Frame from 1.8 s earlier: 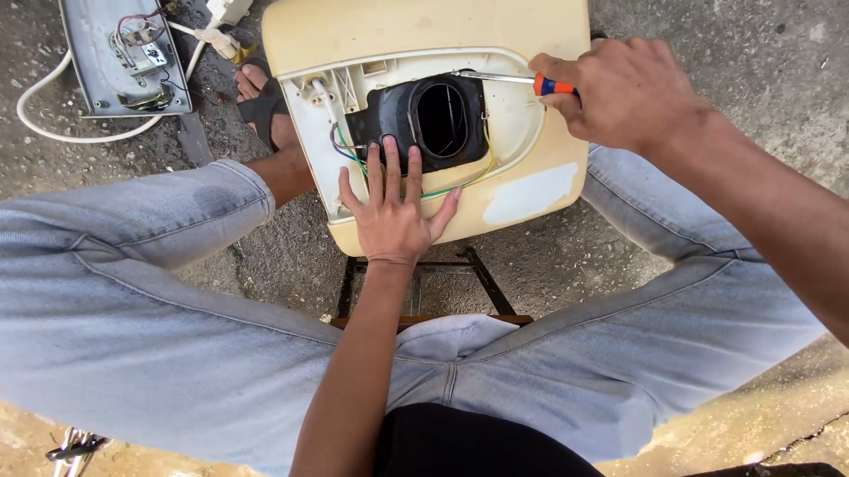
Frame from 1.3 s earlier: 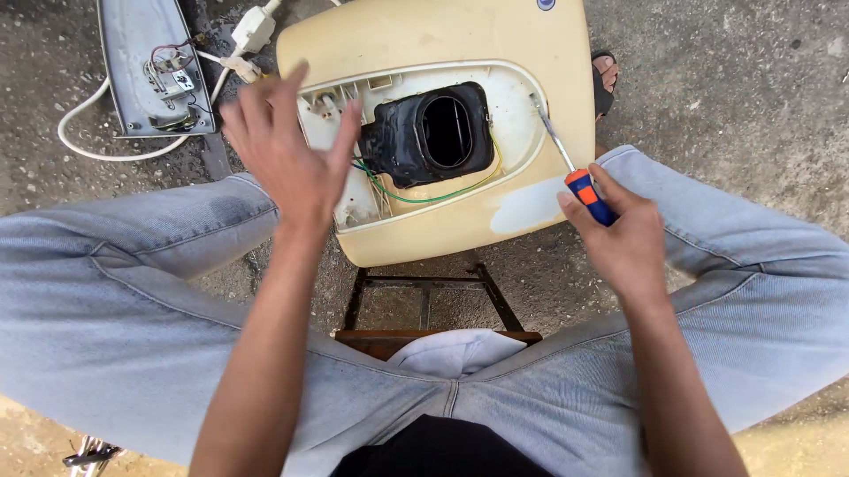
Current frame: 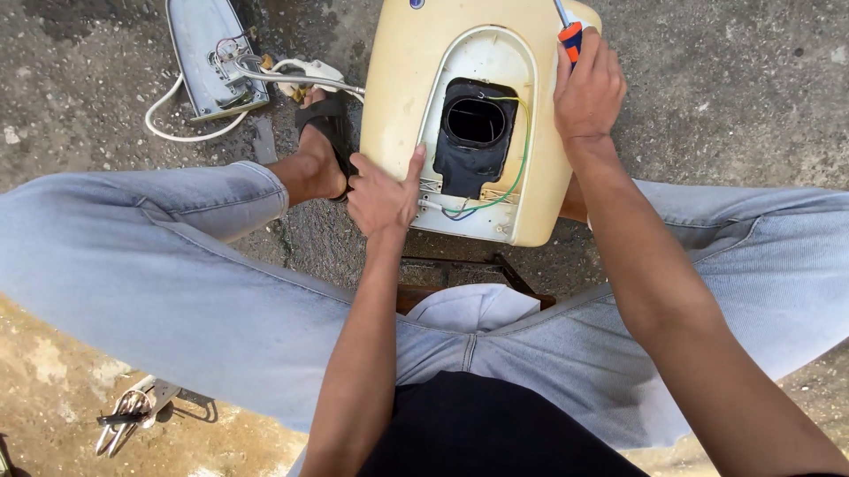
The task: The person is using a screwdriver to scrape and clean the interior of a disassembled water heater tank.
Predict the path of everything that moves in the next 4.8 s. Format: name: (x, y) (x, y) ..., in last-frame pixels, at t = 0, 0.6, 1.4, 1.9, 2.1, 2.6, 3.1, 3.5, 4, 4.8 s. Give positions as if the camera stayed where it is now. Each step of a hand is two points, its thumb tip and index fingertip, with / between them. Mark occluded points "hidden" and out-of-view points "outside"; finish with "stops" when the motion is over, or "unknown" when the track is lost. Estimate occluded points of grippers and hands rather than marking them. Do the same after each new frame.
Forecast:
cream water heater tank: (475, 106) (472, 107) (480, 76) (485, 69) (484, 74) (473, 116) (474, 115) (472, 118) (472, 123) (475, 127)
orange and blue screwdriver: (569, 29) (605, 148) (603, 103) (609, 70) (608, 88) (597, 128) (601, 119) (593, 125) (594, 134) (597, 153)
left hand: (422, 145)/(371, 172) (437, 171)/(352, 121) (429, 92)/(365, 67) (431, 55)/(372, 41) (430, 75)/(363, 58) (413, 145)/(355, 113) (424, 139)/(362, 103) (416, 145)/(359, 112) (430, 164)/(361, 118) (428, 174)/(364, 123)
right hand: (562, 46)/(587, 28) (563, 141)/(591, 163) (564, 89)/(586, 116) (572, 52)/(594, 94) (571, 73)/(589, 108) (553, 123)/(582, 136) (560, 109)/(585, 125) (553, 119)/(582, 134) (556, 125)/(585, 145) (553, 143)/(577, 172)

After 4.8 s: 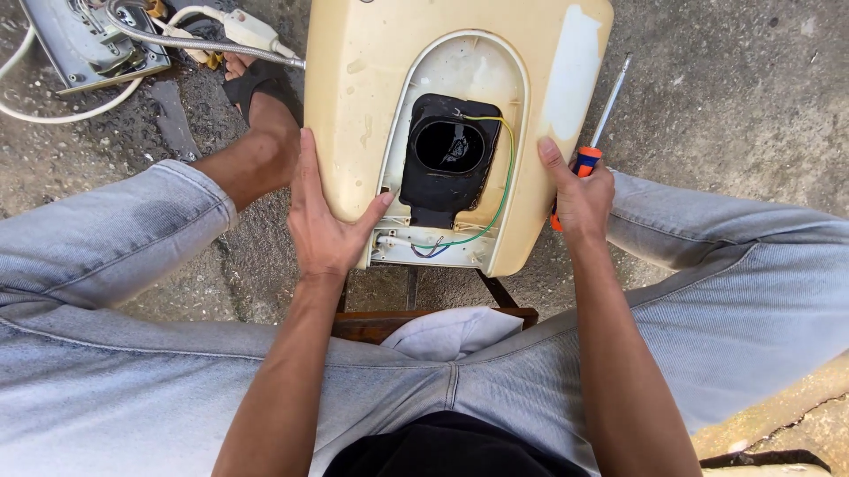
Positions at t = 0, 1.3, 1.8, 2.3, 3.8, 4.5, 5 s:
orange and blue screwdriver: (589, 154) (590, 163) (590, 158) (594, 141) (426, 212) (417, 211) (414, 214)
left hand: (396, 189)/(306, 124) (410, 201)/(314, 131) (408, 190)/(307, 125) (409, 170)/(304, 109) (390, 167)/(304, 108) (420, 164)/(321, 111) (414, 163)/(317, 106)
right hand: (541, 141)/(564, 171) (543, 147)/(560, 179) (549, 139)/(567, 167) (550, 122)/(581, 148) (430, 246)/(422, 204) (416, 256)/(418, 201) (409, 266)/(417, 191)

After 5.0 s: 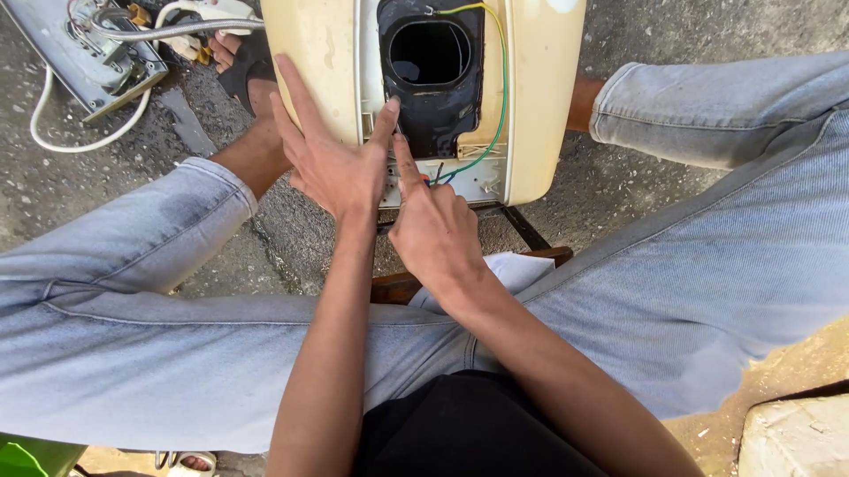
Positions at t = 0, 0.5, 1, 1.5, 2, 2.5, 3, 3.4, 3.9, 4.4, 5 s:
cream water heater tank: (427, 69) (430, 58) (431, 58) (426, 62) (428, 41) (429, 54) (428, 53) (431, 27) (434, 19) (428, 21) (433, 32)
orange and blue screwdriver: (409, 162) (414, 180) (421, 174) (418, 172) (420, 173) (423, 178) (417, 171) (430, 179) (429, 175) (425, 188) (416, 166)
left hand: (404, 107)/(283, 66) (401, 114)/(287, 66) (403, 125)/(283, 61) (397, 116)/(277, 64) (395, 108)/(279, 51) (400, 116)/(282, 55) (395, 110)/(283, 57) (398, 122)/(291, 50) (404, 135)/(298, 52) (414, 138)/(286, 48) (401, 115)/(289, 53)
right hand: (413, 218)/(407, 136) (410, 221)/(406, 150) (413, 222)/(419, 135) (407, 214)/(410, 132) (421, 217)/(413, 146) (425, 210)/(414, 139) (417, 207)/(407, 138) (430, 210)/(424, 153) (432, 201)/(426, 147) (422, 181)/(417, 182) (409, 164)/(408, 176)

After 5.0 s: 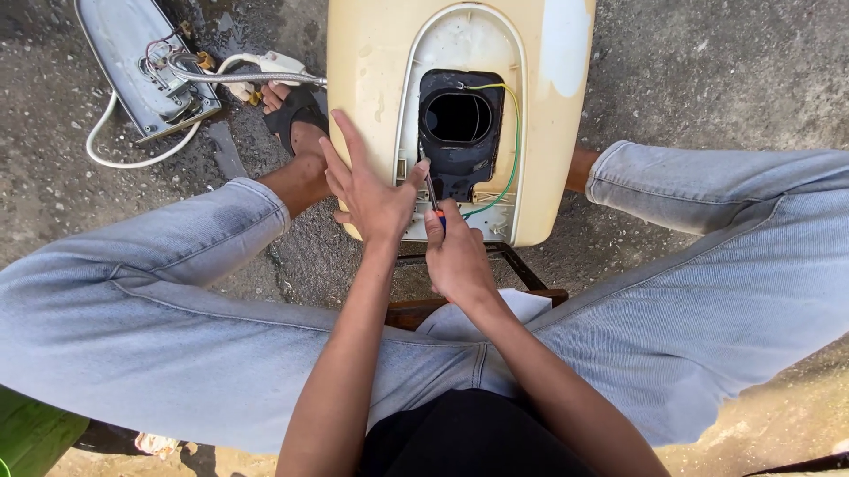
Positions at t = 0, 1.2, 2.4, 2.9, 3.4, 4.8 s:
right hand: (431, 211)/(428, 220) (438, 210)/(434, 218) (442, 207)/(439, 210) (435, 206)/(437, 205) (439, 215)/(432, 220) (441, 201)/(440, 194)

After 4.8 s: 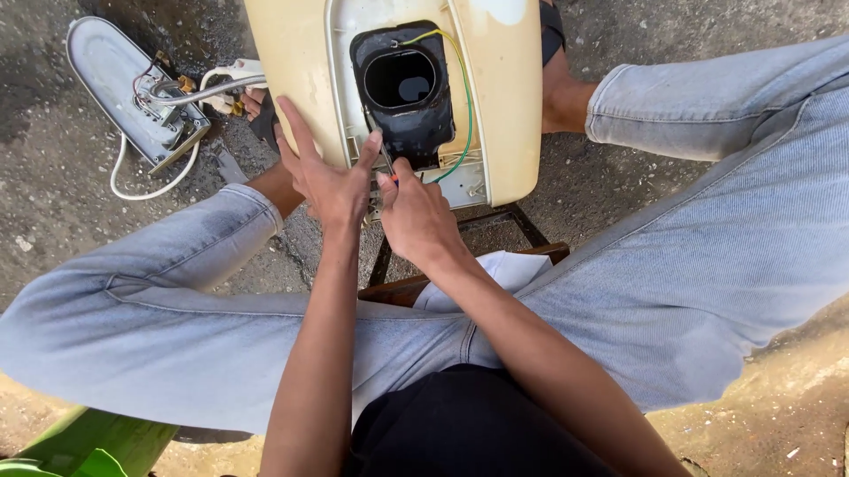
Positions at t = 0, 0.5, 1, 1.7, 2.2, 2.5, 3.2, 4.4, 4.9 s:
orange and blue screwdriver: (394, 176) (395, 182) (403, 192) (399, 189) (398, 186) (397, 180) (403, 191) (405, 192) (405, 201)
left hand: (378, 137)/(282, 98) (375, 140)/(283, 103) (378, 156)/(283, 119) (371, 148)/(277, 113) (374, 149)/(280, 114) (375, 137)/(285, 113) (389, 140)/(287, 121) (413, 140)/(295, 109) (409, 140)/(297, 104)
right hand: (388, 172)/(398, 165) (393, 183)/(400, 175) (400, 191)/(410, 184) (400, 191)/(408, 179) (396, 184)/(407, 172) (390, 182)/(402, 169) (393, 190)/(403, 198) (397, 200)/(413, 208) (393, 205)/(408, 216)

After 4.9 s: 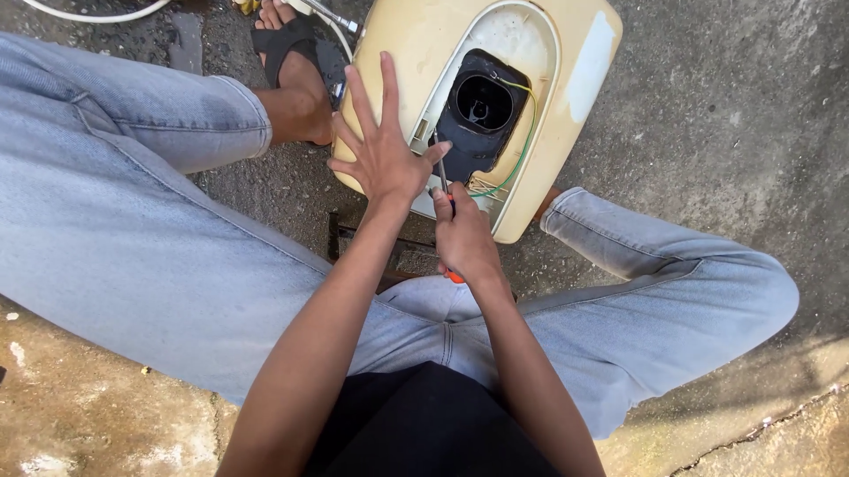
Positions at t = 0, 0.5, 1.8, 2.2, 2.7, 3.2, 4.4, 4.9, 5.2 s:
cream water heater tank: (483, 99) (482, 104) (478, 110) (482, 109) (482, 101) (481, 109) (468, 108) stops
orange and blue screwdriver: (447, 197) (448, 198) (444, 194) (446, 186) (451, 187) (447, 188) (473, 228) (463, 181) (449, 162)
left hand: (442, 152)/(390, 60) (443, 172)/(393, 65) (450, 154)/(389, 61) (451, 159)/(393, 64) (446, 163)/(393, 52) (453, 159)/(392, 60) (479, 197)/(461, 189) (440, 190)/(398, 179) (437, 174)/(409, 171)
right hand: (439, 195)/(437, 211) (441, 192)/(434, 206) (439, 185)/(430, 206) (442, 172)/(428, 195) (447, 179)/(438, 203) (444, 177)/(436, 201) (483, 208)/(459, 221) (477, 173)/(451, 179) (464, 193)/(470, 181)

